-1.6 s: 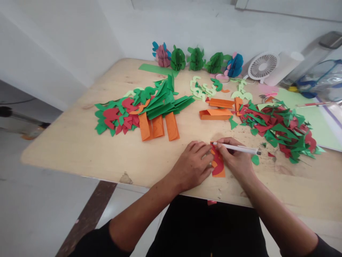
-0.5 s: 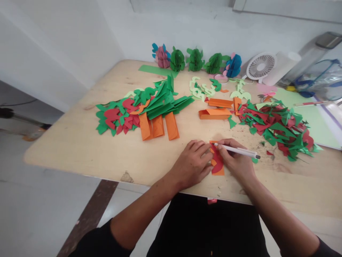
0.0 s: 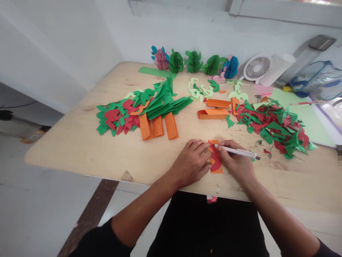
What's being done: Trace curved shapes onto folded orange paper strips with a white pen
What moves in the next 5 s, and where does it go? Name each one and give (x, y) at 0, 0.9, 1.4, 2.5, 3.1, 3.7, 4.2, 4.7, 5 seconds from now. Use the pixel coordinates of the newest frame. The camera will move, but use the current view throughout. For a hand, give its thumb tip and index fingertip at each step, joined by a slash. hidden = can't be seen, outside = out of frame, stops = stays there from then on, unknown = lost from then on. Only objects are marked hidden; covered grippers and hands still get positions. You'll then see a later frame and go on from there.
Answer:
white pen: (237, 151) (234, 147) (232, 145) (240, 149) (234, 146) (234, 147) (237, 151) (239, 153) (240, 155)
right hand: (218, 147)/(218, 148) (214, 143)/(215, 144) (213, 141)/(214, 143) (219, 145)/(219, 146) (215, 142)/(215, 143) (216, 144)/(216, 145) (218, 147)/(218, 148) (220, 148)/(220, 150) (221, 150)/(220, 151)

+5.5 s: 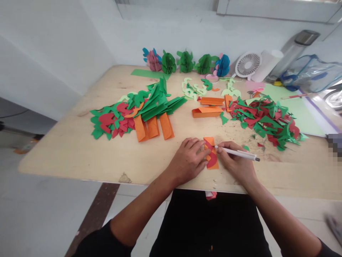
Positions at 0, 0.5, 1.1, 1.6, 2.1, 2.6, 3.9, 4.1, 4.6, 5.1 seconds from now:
right hand: (217, 148)/(217, 149) (217, 149)/(218, 150) (219, 152)/(219, 153) (218, 154)/(218, 154) (219, 152)/(219, 153) (219, 153)/(218, 154) stops

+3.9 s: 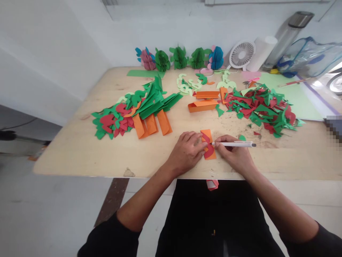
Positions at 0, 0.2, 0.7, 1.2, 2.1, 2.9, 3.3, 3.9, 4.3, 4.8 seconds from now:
white pen: (234, 144) (234, 144) (234, 144) (234, 144) (234, 144) (232, 160) (230, 163) stops
right hand: (215, 143)/(216, 145) (215, 143)/(216, 145) (215, 143)/(216, 145) (215, 143)/(216, 146) (215, 143)/(216, 145) (216, 151)/(210, 146) (216, 153)/(210, 147) stops

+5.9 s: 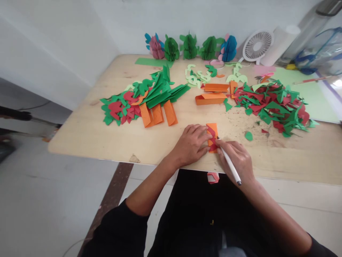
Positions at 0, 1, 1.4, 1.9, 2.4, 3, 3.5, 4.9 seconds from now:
white pen: (230, 163) (229, 164) (229, 165) (229, 164) (229, 164) (241, 156) (243, 140) (241, 142)
right hand: (219, 149)/(215, 143) (219, 149)/(215, 144) (219, 150)/(214, 143) (219, 149)/(214, 143) (218, 149)/(214, 143) (223, 144)/(218, 140) (223, 136)/(222, 138) (223, 137)/(221, 141)

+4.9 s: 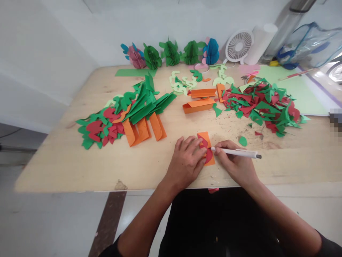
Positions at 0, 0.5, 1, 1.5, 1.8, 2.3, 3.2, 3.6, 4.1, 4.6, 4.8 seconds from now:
white pen: (236, 152) (239, 157) (241, 162) (242, 164) (244, 168) (241, 168) (236, 174) stops
right hand: (216, 148)/(215, 152) (219, 152)/(217, 154) (220, 156)/(219, 158) (221, 158)/(220, 160) (221, 162)/(220, 164) (219, 163)/(218, 164) (214, 169)/(212, 171) stops

